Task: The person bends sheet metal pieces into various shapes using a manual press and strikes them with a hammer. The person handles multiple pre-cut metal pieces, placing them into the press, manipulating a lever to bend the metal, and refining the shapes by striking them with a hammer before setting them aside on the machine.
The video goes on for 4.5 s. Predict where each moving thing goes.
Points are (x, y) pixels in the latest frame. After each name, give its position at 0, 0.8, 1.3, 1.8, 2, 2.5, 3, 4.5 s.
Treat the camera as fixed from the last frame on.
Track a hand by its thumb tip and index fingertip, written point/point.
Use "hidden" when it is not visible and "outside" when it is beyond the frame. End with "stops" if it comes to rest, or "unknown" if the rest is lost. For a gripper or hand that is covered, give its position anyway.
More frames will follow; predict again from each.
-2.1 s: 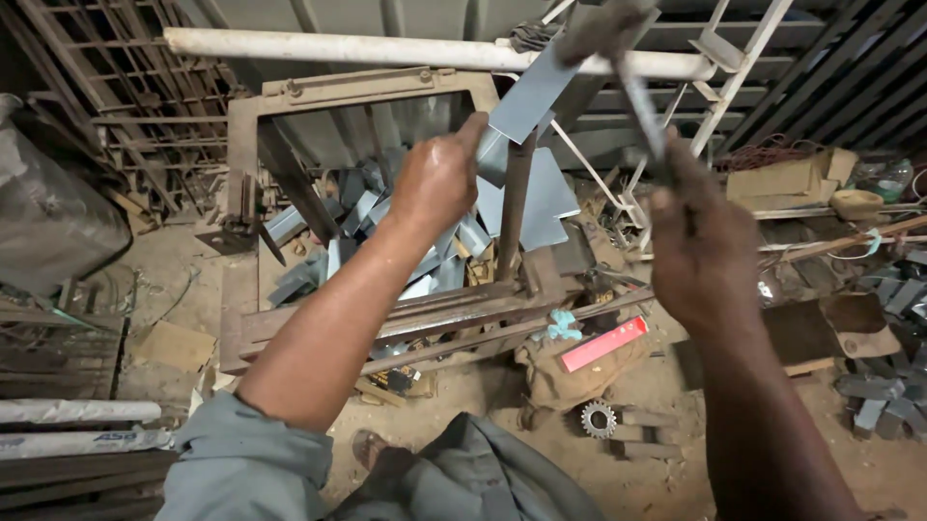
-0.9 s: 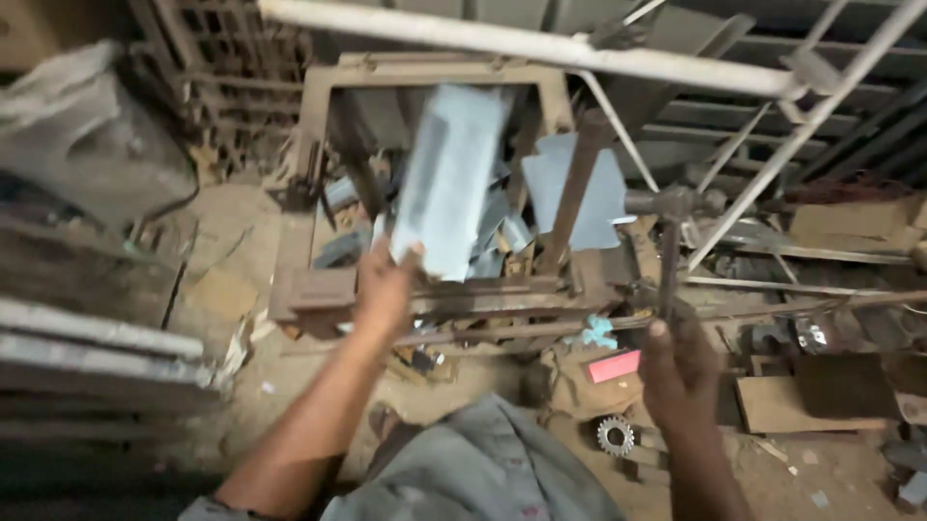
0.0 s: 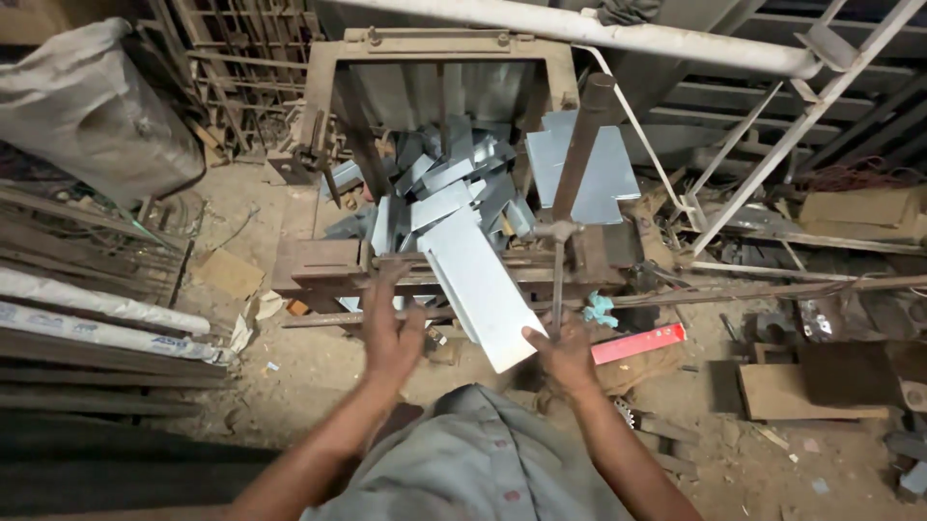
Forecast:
metal hammer: (558, 282) (628, 237) (560, 269) (531, 282) (558, 274) (582, 273) (582, 275) (524, 267)
folded sheet metal box piece: (479, 289) (472, 232) (447, 240) (450, 232) (452, 252) (454, 303) (450, 304) (455, 232)
left hand: (422, 307)/(406, 273) (433, 233)/(442, 207) (437, 232)/(443, 211) (434, 229)/(442, 201) (426, 249)/(426, 222) (436, 293)/(441, 290) (432, 289)/(439, 292) (436, 217)/(451, 205)
right hand: (523, 330)/(541, 325) (628, 286)/(627, 274) (575, 326)/(582, 287) (551, 327)/(554, 288) (565, 325)/(573, 289) (575, 323)/(589, 291) (575, 313)/(587, 282) (536, 321)/(538, 279)

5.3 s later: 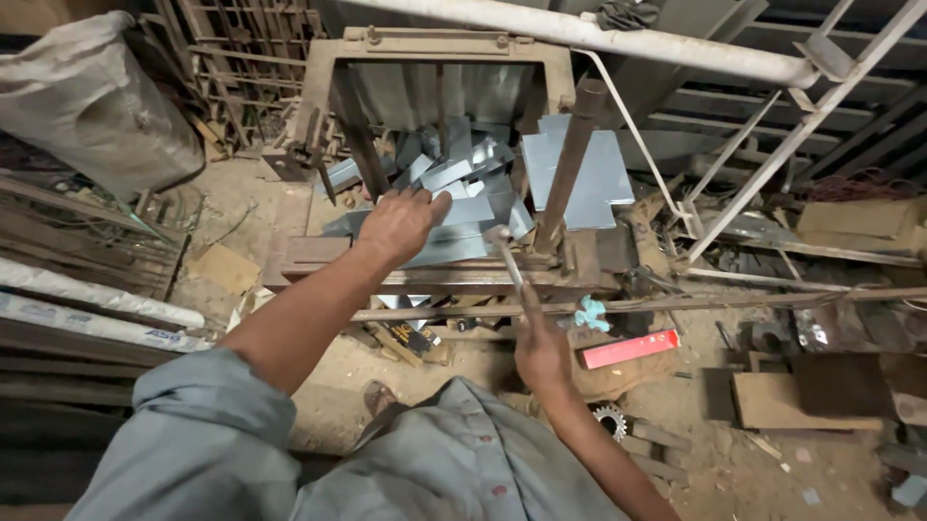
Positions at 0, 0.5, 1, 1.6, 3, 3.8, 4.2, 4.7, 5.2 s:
metal hammer: (514, 272) (560, 295) (411, 274) (273, 214) hidden (270, 253) stops
folded sheet metal box piece: (443, 232) (422, 240) (288, 348) (235, 433) (430, 222) (422, 161) stops
left hand: (422, 217)/(439, 207) (389, 240)/(407, 211) (258, 374)/(251, 362) (194, 447)/(196, 443) (294, 213)/(288, 203) (334, 223)/(317, 217) (344, 229)/(326, 227) stops
right hand: (523, 329)/(527, 286) (553, 341)/(550, 336) (436, 319)/(436, 287) (261, 239)/(262, 221) (431, 185)/(432, 186) (581, 240)/(584, 238) (556, 223)/(605, 205) (552, 222)/(604, 207) (611, 204)/(617, 205)

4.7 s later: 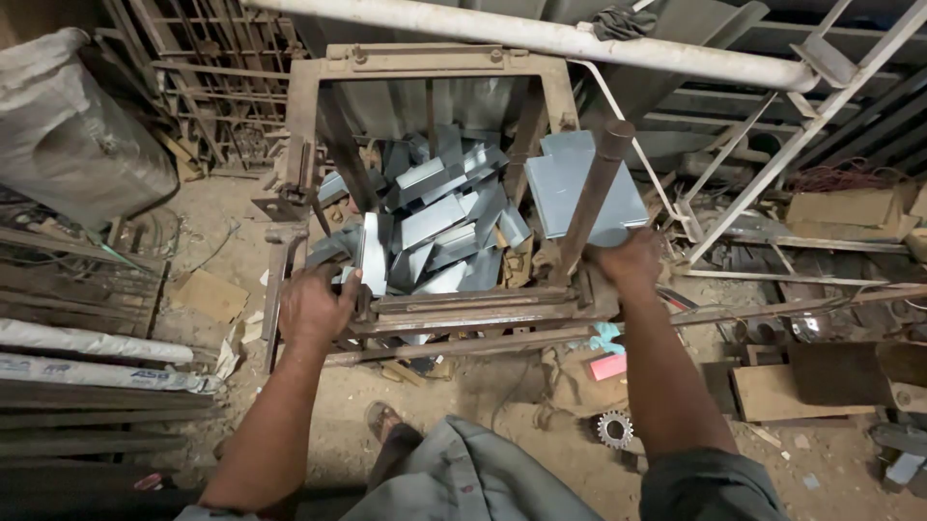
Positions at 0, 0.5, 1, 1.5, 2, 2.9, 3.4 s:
flat cross-shaped metal sheet: (585, 190) (607, 189) (716, 230) (588, 371) (483, 365) (493, 355) (486, 341)
left hand: (358, 272)/(337, 269) (358, 269)/(337, 266) (367, 273)/(349, 265) (461, 358)/(484, 360) (410, 348)/(420, 352) (417, 336)/(428, 342) (413, 330)/(423, 337)
right hand: (579, 249)/(631, 230) (634, 224)/(639, 224) (763, 298)/(759, 288) (681, 388)/(666, 382) (561, 366)/(551, 359) (570, 346)/(562, 342) (559, 317)/(549, 317)

